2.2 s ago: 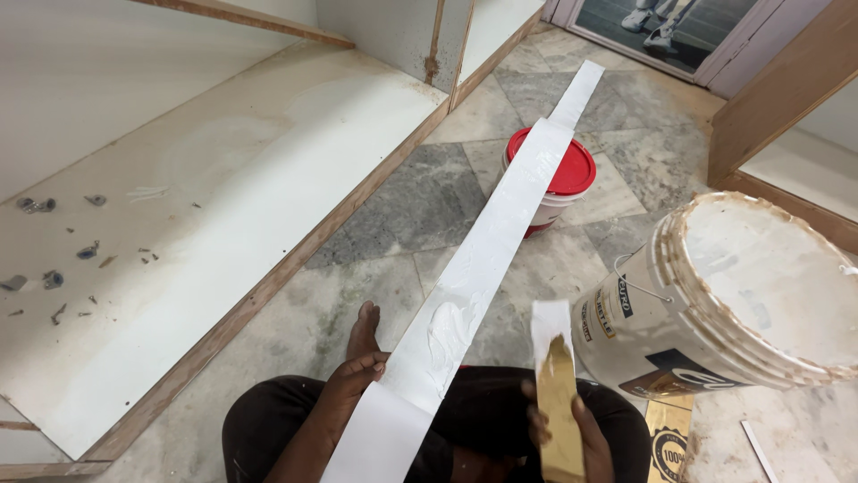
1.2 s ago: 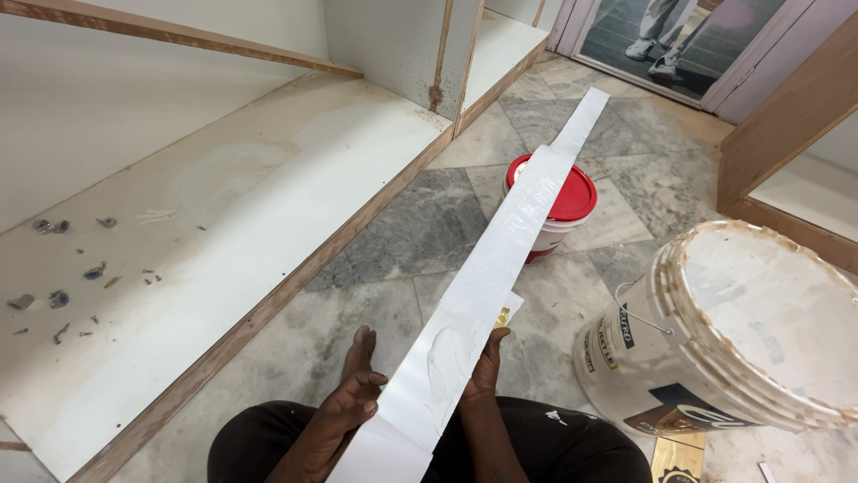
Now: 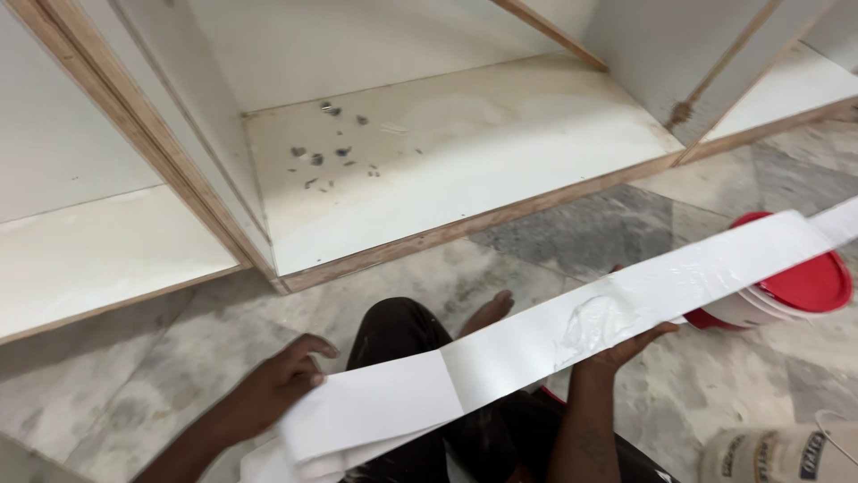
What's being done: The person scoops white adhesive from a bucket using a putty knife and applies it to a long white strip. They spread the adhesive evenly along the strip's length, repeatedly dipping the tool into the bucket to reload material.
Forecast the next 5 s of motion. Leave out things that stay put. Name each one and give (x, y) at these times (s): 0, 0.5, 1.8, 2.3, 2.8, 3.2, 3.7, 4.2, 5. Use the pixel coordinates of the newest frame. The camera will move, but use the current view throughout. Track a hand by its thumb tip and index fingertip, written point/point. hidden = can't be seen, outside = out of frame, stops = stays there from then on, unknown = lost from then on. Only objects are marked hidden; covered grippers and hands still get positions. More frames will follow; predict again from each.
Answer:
long white laminate strip: (630, 298) (576, 320) (671, 305) (677, 290) (684, 297) (679, 288) (682, 289) stops
gold and white flat scraper: (670, 323) (656, 316) (686, 341) (712, 391) (671, 377) (658, 365) (665, 349) (660, 334) (668, 338)
left hand: (321, 377)/(328, 361) outside/(118, 474) (470, 343)/(478, 352) (478, 319)/(491, 324) (531, 303)/(558, 332) (532, 313)/(573, 355) (532, 324)/(567, 357) (532, 315)/(572, 355) (521, 289)/(554, 328)
right hand: (672, 325)/(658, 273) (660, 318)/(644, 271) (687, 352)/(666, 314) (742, 391)/(695, 377) (673, 391)/(653, 394) (661, 385)/(665, 377) (675, 371)/(674, 368) (669, 358)/(670, 339) (678, 360)/(674, 356)

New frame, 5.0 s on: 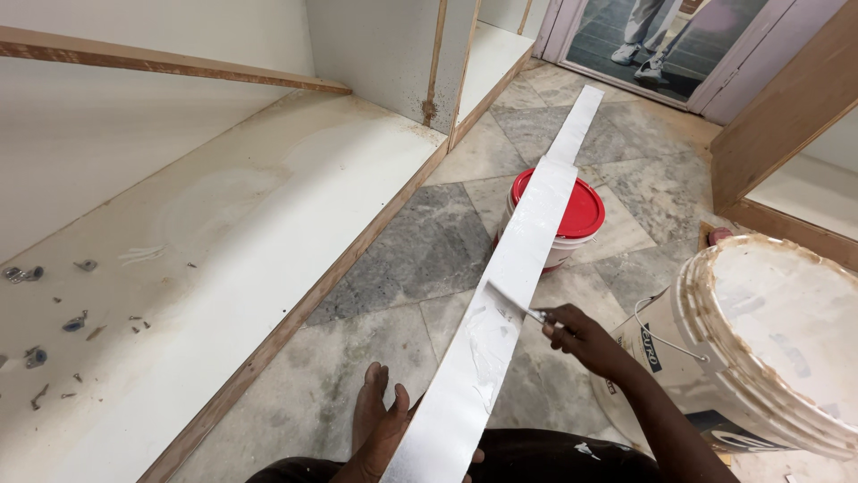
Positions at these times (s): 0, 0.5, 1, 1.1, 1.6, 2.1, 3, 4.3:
long white laminate strip: (515, 271) (517, 269) (514, 270) (513, 270) (514, 273) (510, 291) (511, 301) (526, 308)
gold and white flat scraper: (527, 310) (514, 355) (497, 333) (483, 346) (515, 331) (510, 424) (503, 373) (526, 402)
left hand: (380, 369)/(435, 373) (379, 365)/(447, 375) (381, 368)/(435, 370) (382, 368)/(435, 369) (388, 384)/(446, 388) (381, 414)/(428, 399) (402, 421)/(414, 408) (376, 420)/(431, 405)
right hand: (543, 326)/(539, 320) (538, 372)/(525, 366) (515, 351)/(502, 335) (507, 369)/(491, 349) (535, 353)/(523, 340) (524, 472)/(517, 428) (530, 394)/(525, 383) (547, 433)/(531, 398)

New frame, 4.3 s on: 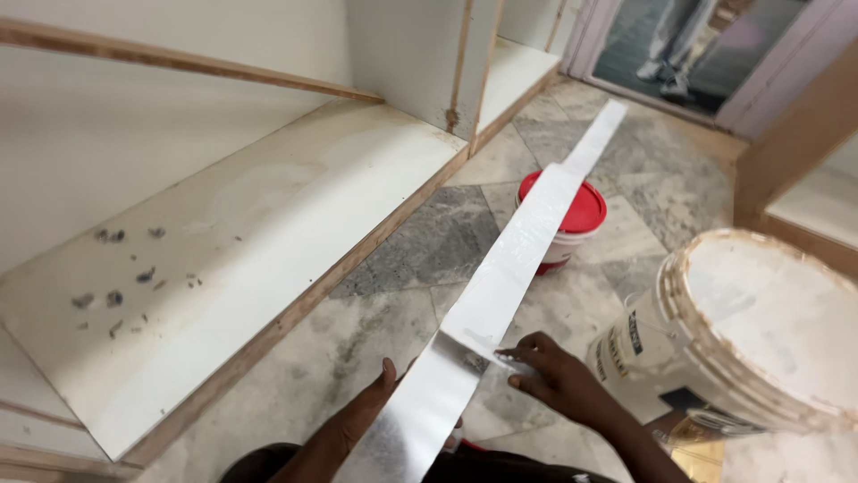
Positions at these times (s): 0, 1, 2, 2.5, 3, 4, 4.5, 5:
long white laminate strip: (503, 279) (494, 279) (489, 281) (487, 287) (487, 283) (479, 288) stops
gold and white flat scraper: (496, 357) (487, 324) (489, 366) (513, 361) (476, 386) (487, 374) (517, 369) (485, 390)
left hand: (367, 359)/(418, 360) (381, 378)/(443, 373) (379, 397)/(421, 362) (372, 409)/(411, 361) (366, 425)/(399, 375) (356, 419)/(392, 377) (368, 408)/(401, 368) (361, 416)/(402, 368)
right hand: (511, 382)/(502, 355) (504, 348)/(493, 326) (490, 398)/(496, 368) (526, 388)/(526, 369) (494, 410)/(487, 391) (496, 399)/(498, 377) (527, 395)/(524, 380) (504, 421)/(497, 405)

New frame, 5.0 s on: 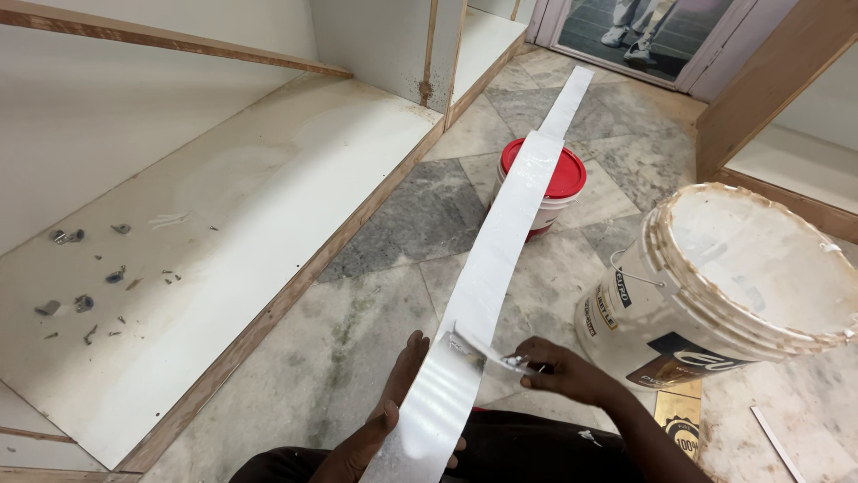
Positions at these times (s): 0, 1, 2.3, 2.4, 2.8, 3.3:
gold and white flat scraper: (499, 357) (449, 380) (478, 390) (505, 360) (522, 281) (508, 318)
left hand: (394, 387)/(420, 340) (399, 403)/(413, 355) (401, 396)/(420, 348) (396, 398)/(416, 348) (397, 385)/(419, 330) (393, 386)/(416, 334)
right hand: (520, 384)/(511, 370) (486, 404)/(466, 380) (508, 413)/(497, 393) (527, 382)/(523, 365) (535, 299)/(536, 287) (516, 333)/(512, 322)

